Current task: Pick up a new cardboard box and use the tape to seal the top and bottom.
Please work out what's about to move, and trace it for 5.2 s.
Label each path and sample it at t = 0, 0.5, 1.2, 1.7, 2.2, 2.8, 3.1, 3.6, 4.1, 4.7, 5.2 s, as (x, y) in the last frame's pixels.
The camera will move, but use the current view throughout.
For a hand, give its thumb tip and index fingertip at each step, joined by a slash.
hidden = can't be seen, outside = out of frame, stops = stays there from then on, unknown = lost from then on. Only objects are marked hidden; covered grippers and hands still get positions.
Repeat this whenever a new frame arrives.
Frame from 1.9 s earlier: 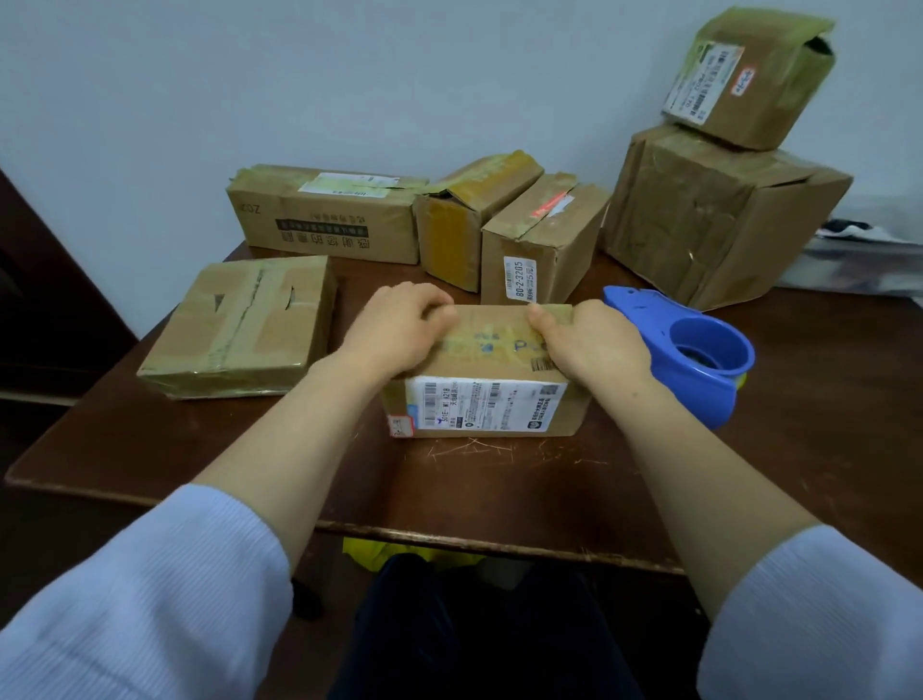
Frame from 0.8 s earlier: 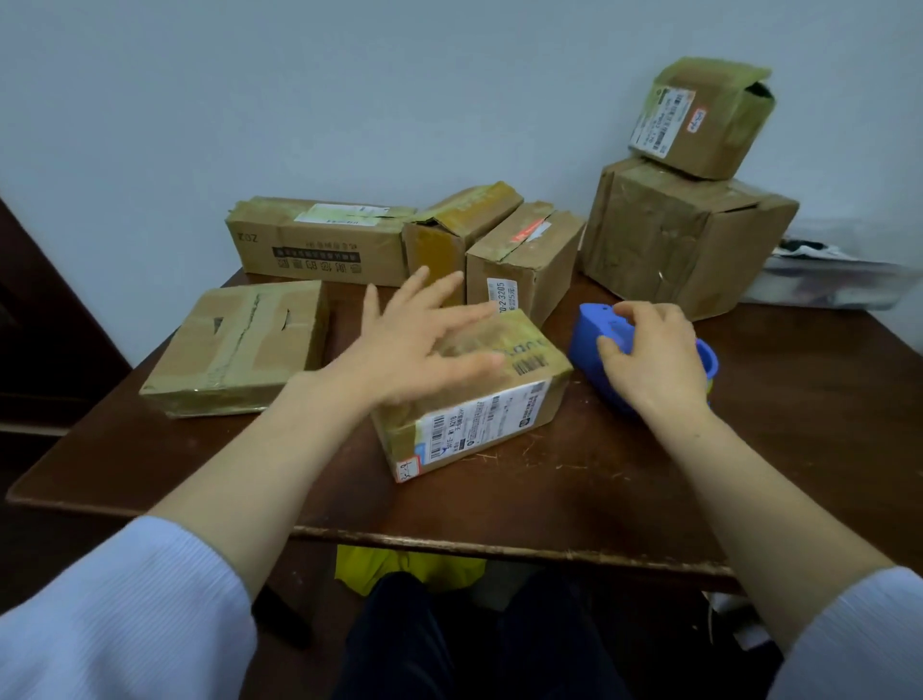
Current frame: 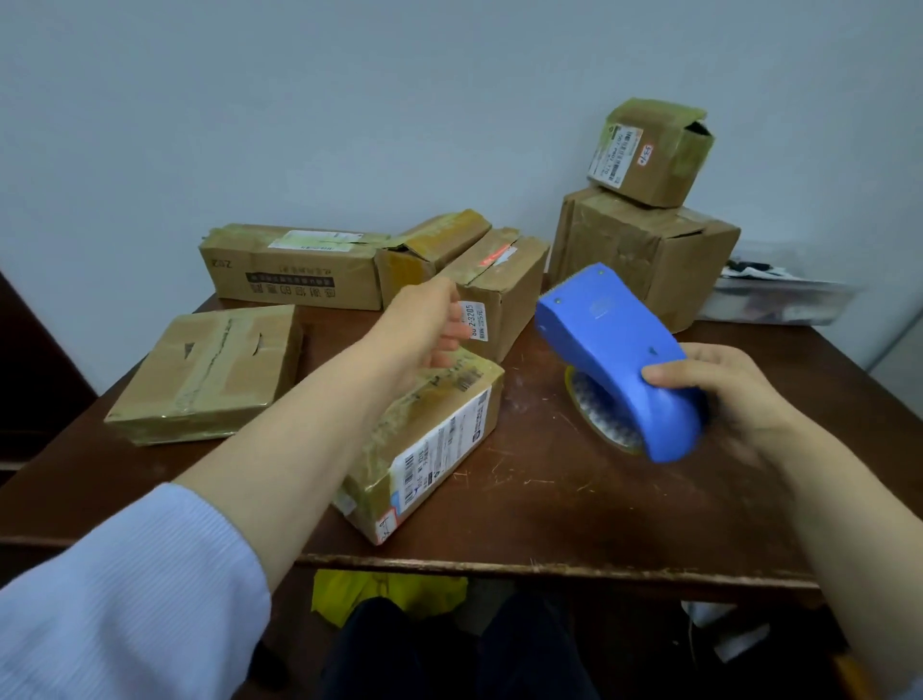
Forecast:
small cardboard box with yellow tape and blue writing: (414, 436) (414, 436) (414, 436) (414, 436) (414, 436) (414, 436) (414, 436) (389, 417) stops
blue tape dispenser: (620, 361) (594, 354) (569, 351) (611, 379) (602, 390) (594, 398) (586, 403) (546, 408) (532, 417) (540, 407) (543, 393)
left hand: (451, 298)/(471, 319) (510, 240)/(516, 311) (482, 305)/(483, 308) (422, 287)/(416, 296) (436, 296)/(426, 311) (440, 312)/(430, 319) (444, 326)/(405, 339) (468, 410)/(433, 325) (444, 404)/(429, 312) (457, 380)/(432, 318) (463, 368)/(433, 319)
right hand: (644, 392)/(628, 380) (645, 378)/(619, 374) (608, 376)/(581, 365) (616, 389)/(628, 387) (601, 383)/(607, 395) (586, 392)/(596, 408) (584, 400)/(589, 417) (544, 400)/(543, 410) (517, 465)/(522, 349) (491, 414)/(487, 365) (508, 377)/(521, 383)

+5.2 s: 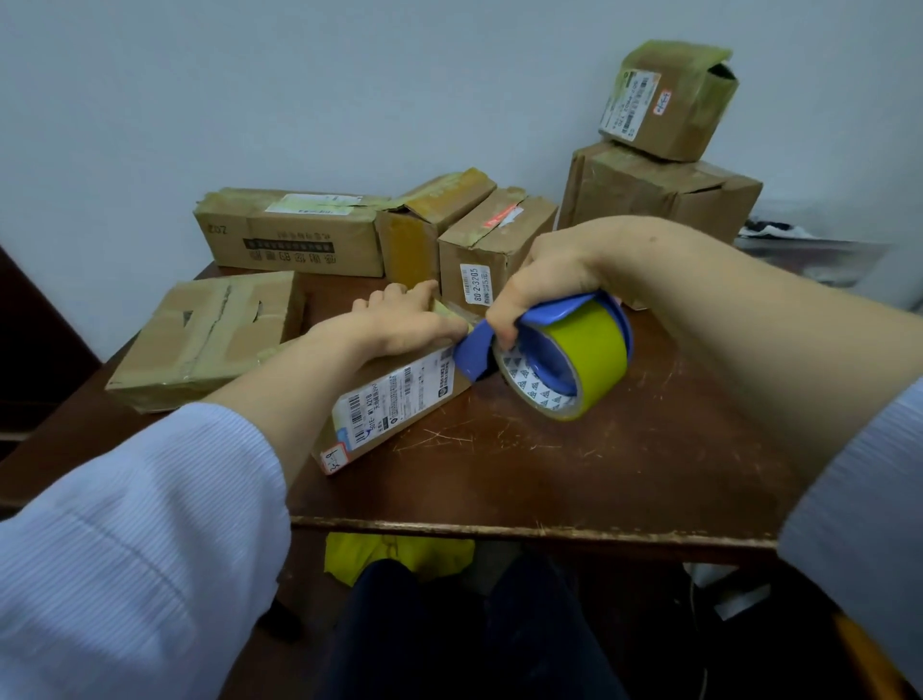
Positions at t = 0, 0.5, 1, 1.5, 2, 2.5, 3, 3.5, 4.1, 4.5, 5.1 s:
small cardboard box with yellow tape and blue writing: (389, 382) (384, 385) (399, 392) (413, 414) (432, 416) (449, 419) (446, 421) (447, 423) (455, 424) (463, 419) (418, 364)
blue tape dispenser: (551, 352) (524, 370) (618, 337) stops
left hand: (467, 332)/(436, 283) (453, 339)/(432, 281) (497, 339)/(392, 284) (440, 307)/(391, 337) (413, 295)/(385, 334) (401, 286)/(402, 285) (432, 308)/(439, 306) (431, 301)/(436, 317) (427, 301)/(437, 314) (403, 298)/(402, 341) (447, 334)/(456, 285)
right hand: (514, 338)/(527, 343) (467, 370)/(496, 353) (583, 373)/(620, 307) (439, 295)/(472, 330) (481, 298)/(487, 337) (479, 287)/(477, 282) (456, 306)/(452, 307) (449, 312)/(455, 322) (455, 306)/(452, 311) (450, 311)/(492, 321) (485, 351)/(441, 317)

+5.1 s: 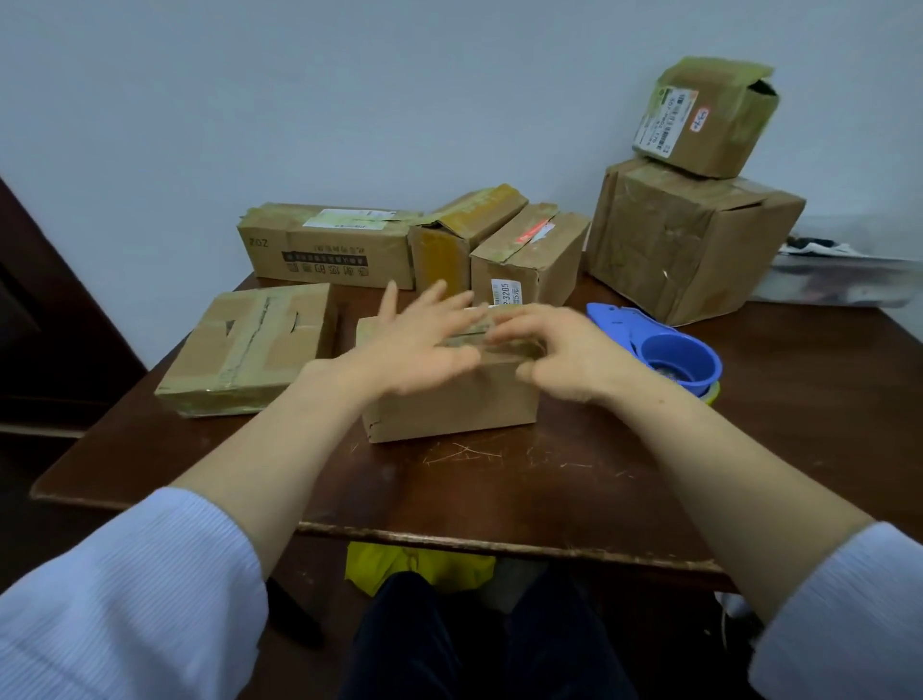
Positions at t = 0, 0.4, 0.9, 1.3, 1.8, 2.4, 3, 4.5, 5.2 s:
small cardboard box with yellow tape and blue writing: (450, 378) (452, 391) (459, 400) (459, 400) (459, 400) (459, 400) (459, 400) (439, 396) (440, 391)
blue tape dispenser: (659, 352) (645, 365) (678, 321) (677, 327) (653, 321) (652, 369) (624, 373) (580, 365) (617, 390)
left hand: (479, 349)/(487, 300) (517, 387)/(495, 312) (508, 270)/(522, 290) (559, 218)/(593, 289) (546, 282)/(553, 280) (502, 263)/(501, 277) (499, 276)/(493, 296) (498, 382)/(470, 283) (499, 376)/(474, 284)
right hand: (517, 367)/(473, 332) (595, 388)/(658, 393) (691, 318)/(675, 321) (694, 316)/(690, 328) (678, 312)/(648, 315) (649, 348)/(636, 374) (606, 349)/(615, 383) (560, 350)/(564, 302) (593, 396)/(564, 329)

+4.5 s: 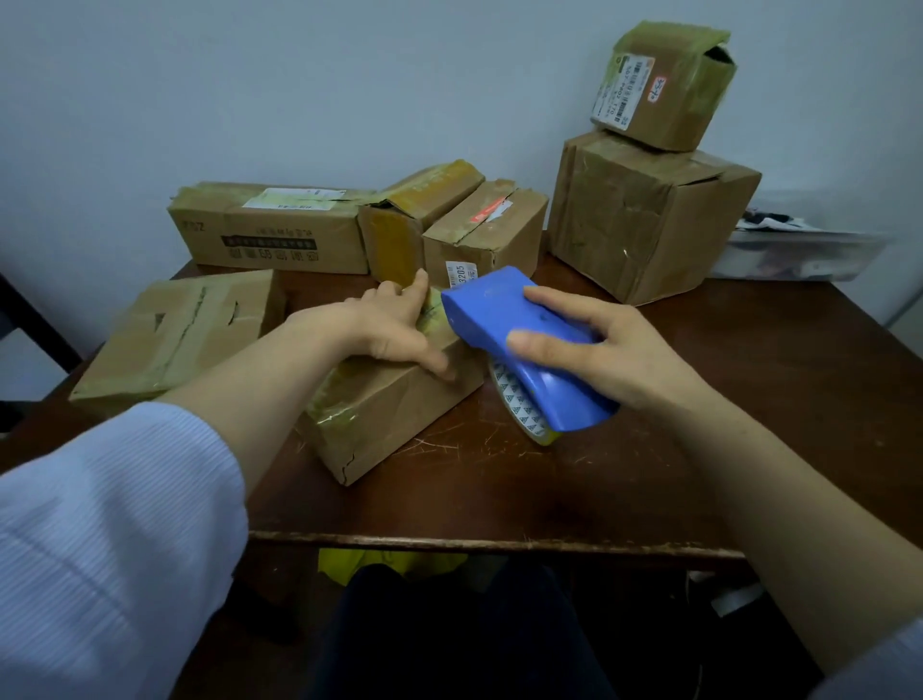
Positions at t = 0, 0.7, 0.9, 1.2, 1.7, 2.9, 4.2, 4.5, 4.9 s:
small cardboard box with yellow tape and blue writing: (392, 387) (393, 382) (393, 382) (393, 383) (404, 391) (448, 408) stops
blue tape dispenser: (529, 352) (572, 375) (566, 350) (545, 372) (616, 325) (622, 336) stops
left hand: (454, 370)/(424, 265) (454, 364)/(428, 266) (452, 362)/(429, 267) (454, 362)/(426, 267) (492, 354)/(401, 272) (403, 287)/(383, 333) (416, 295)/(427, 295) stops
right hand: (508, 336)/(516, 283) (545, 383)/(518, 312) (533, 353)/(512, 330) (497, 387)/(498, 356) (587, 371)/(616, 296) (461, 286)/(473, 330) (438, 290)/(428, 294) (435, 290)/(439, 289) (422, 301)/(434, 303)

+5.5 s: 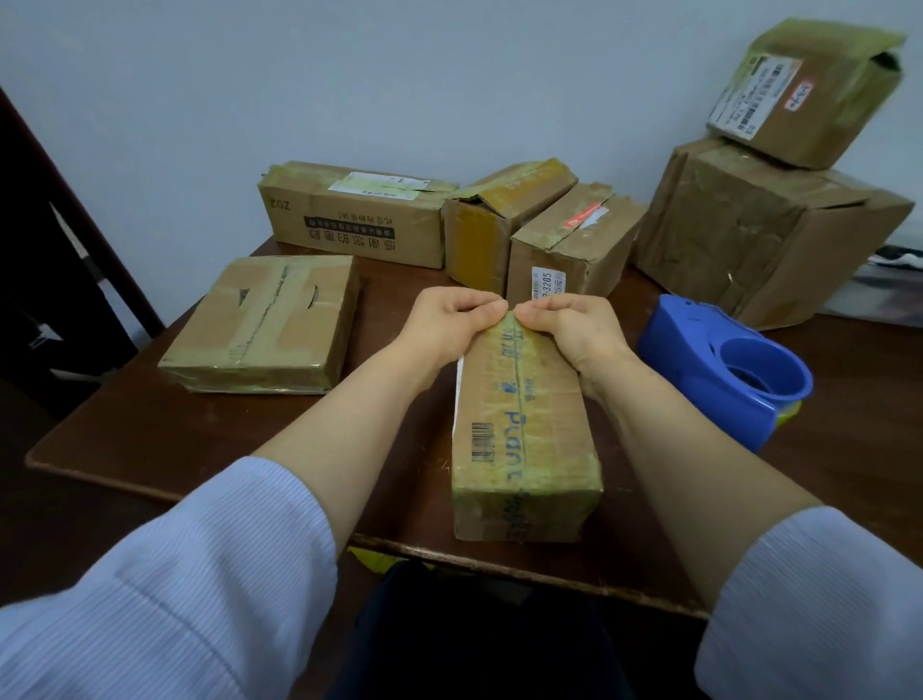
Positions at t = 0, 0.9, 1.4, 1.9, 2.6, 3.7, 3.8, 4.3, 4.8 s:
small cardboard box with yellow tape and blue writing: (524, 429) (527, 437) (519, 435) (521, 432) (519, 312) (269, 268) (261, 267) (239, 271) (238, 261)
left hand: (507, 306)/(509, 305) (504, 310)/(503, 323) (495, 296)/(503, 310) (463, 320)/(457, 315) (541, 338)/(497, 230) (203, 236)/(221, 225) (235, 253)/(196, 204) (265, 202)/(252, 183) (356, 161)/(369, 154)
right hand: (512, 315)/(512, 315) (527, 308)/(523, 312) (534, 305)/(526, 312) (570, 334)/(547, 372) (575, 281)/(525, 291) (279, 241)/(287, 238) (316, 238)/(329, 245) (348, 274)/(351, 264) (403, 215)/(420, 174)

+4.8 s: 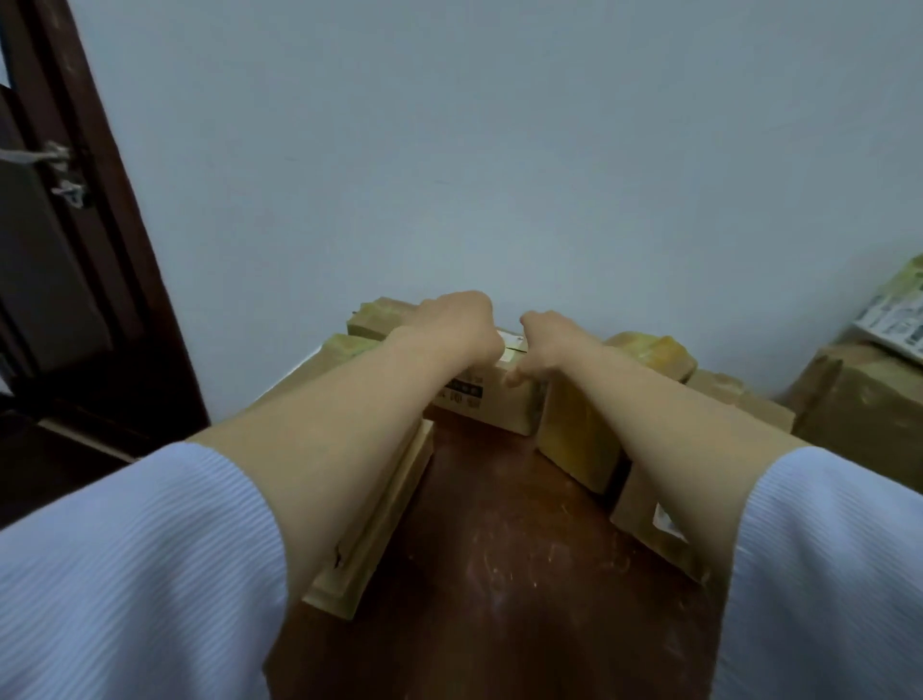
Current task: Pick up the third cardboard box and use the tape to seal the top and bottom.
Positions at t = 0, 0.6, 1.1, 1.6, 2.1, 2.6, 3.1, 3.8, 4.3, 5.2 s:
long cardboard box with black print: (454, 364) (447, 349) (514, 243) (813, 687) outside outside outside stops
left hand: (472, 339)/(480, 326) (472, 327)/(474, 306) (477, 243)/(473, 213) (589, 375)/(456, 286) (532, 584)/(476, 498) outside/(761, 635) (832, 570)/(833, 588) (858, 579)/(883, 621) (667, 525)/(679, 527) (503, 503)/(490, 511)
right hand: (502, 386)/(523, 339) (491, 378)/(495, 309) (561, 321)/(614, 205) outside outside/(817, 685) outside outside outside outside outside

